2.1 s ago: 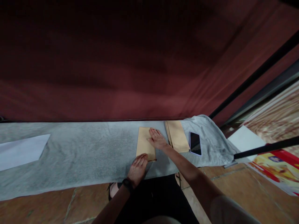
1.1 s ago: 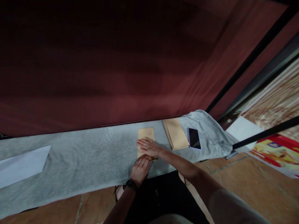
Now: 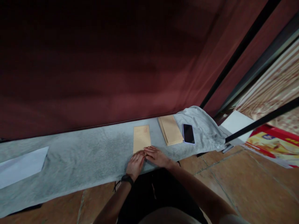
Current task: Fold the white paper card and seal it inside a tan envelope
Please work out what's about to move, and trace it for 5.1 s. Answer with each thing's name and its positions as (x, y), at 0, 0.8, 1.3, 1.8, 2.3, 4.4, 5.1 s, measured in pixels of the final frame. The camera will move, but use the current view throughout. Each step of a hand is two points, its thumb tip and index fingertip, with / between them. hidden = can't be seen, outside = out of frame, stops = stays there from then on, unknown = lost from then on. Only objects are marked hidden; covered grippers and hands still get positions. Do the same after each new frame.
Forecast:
left hand: (143, 159)/(146, 156) (150, 141)/(151, 134) (142, 159)/(144, 151) (140, 157)/(142, 153) (150, 138)/(150, 131) (143, 154)/(140, 147) (153, 135)/(154, 128)
right hand: (147, 157)/(143, 153) (150, 157)/(146, 155) (150, 156)/(147, 156) (143, 167)/(141, 159) (149, 165)/(145, 157) (156, 155)/(153, 154) (157, 160)/(152, 154)

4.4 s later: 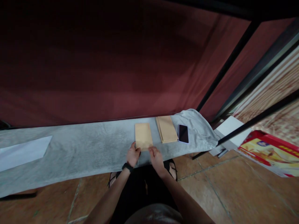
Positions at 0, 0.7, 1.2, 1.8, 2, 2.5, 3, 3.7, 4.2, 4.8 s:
left hand: (139, 148)/(137, 143) (150, 132)/(151, 127) (151, 140)/(152, 134) (148, 162)/(151, 151) (148, 162)/(152, 150) (148, 161)/(152, 150) (147, 164)/(150, 153) (151, 135)/(151, 129) (149, 144)/(152, 137) (148, 160)/(150, 149)
right hand: (150, 149)/(148, 149) (151, 155)/(147, 148) (151, 155)/(148, 150) (146, 145)/(144, 140) (144, 137)/(145, 130) (144, 137)/(145, 131) (146, 157)/(146, 148) (147, 158)/(146, 149) (148, 159)/(145, 151) (155, 154)/(152, 147)

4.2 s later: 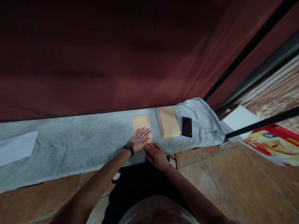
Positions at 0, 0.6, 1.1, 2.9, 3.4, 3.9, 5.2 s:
tan envelope: (142, 129) (141, 131) (142, 129) (165, 115) (164, 116) (167, 123) (167, 123)
smartphone in lilac case: (186, 127) (186, 127) (186, 127) (186, 127) (186, 127) (186, 125) (179, 148)
left hand: (148, 139)/(151, 132) (147, 158)/(149, 146) (138, 144)/(138, 139) (164, 124)/(162, 120) unknown
right hand: (147, 157)/(144, 148) (155, 151)/(152, 144) (151, 143)/(151, 139) (169, 119)/(171, 117) (170, 119)/(171, 119) (182, 127)/(193, 124) (174, 154)/(182, 143)

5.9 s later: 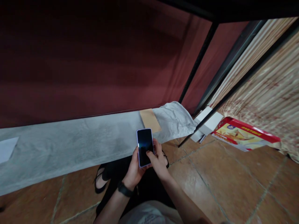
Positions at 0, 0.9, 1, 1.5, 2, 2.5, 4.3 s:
smartphone in lilac case: (145, 147) (140, 152) (140, 152) (140, 153) (135, 151) (132, 150) (124, 166)
left hand: (140, 149)/(147, 146) (132, 153)/(145, 152) (132, 153)/(145, 152) (133, 154)/(145, 151) (127, 153)/(142, 149) (124, 151)/(138, 147) (115, 167)/(130, 162)
right hand: (149, 152)/(152, 140) (143, 167)/(147, 151) (143, 166)/(148, 151) (142, 166)/(148, 152) (152, 163)/(151, 158) (154, 175)/(154, 172) unknown

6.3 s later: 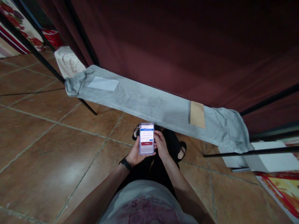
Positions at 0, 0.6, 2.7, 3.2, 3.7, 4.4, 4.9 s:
smartphone in lilac case: (147, 139) (145, 138) (103, 132) (112, 132) (134, 132) (147, 135) (147, 135)
left hand: (140, 137)/(152, 139) (138, 137)/(149, 137) (94, 134)/(111, 128) (103, 132)/(119, 128) (128, 132)/(140, 130) (142, 133)/(152, 133) (142, 133)/(152, 133)
right hand: (154, 135)/(153, 133) (150, 139)/(150, 137) unknown

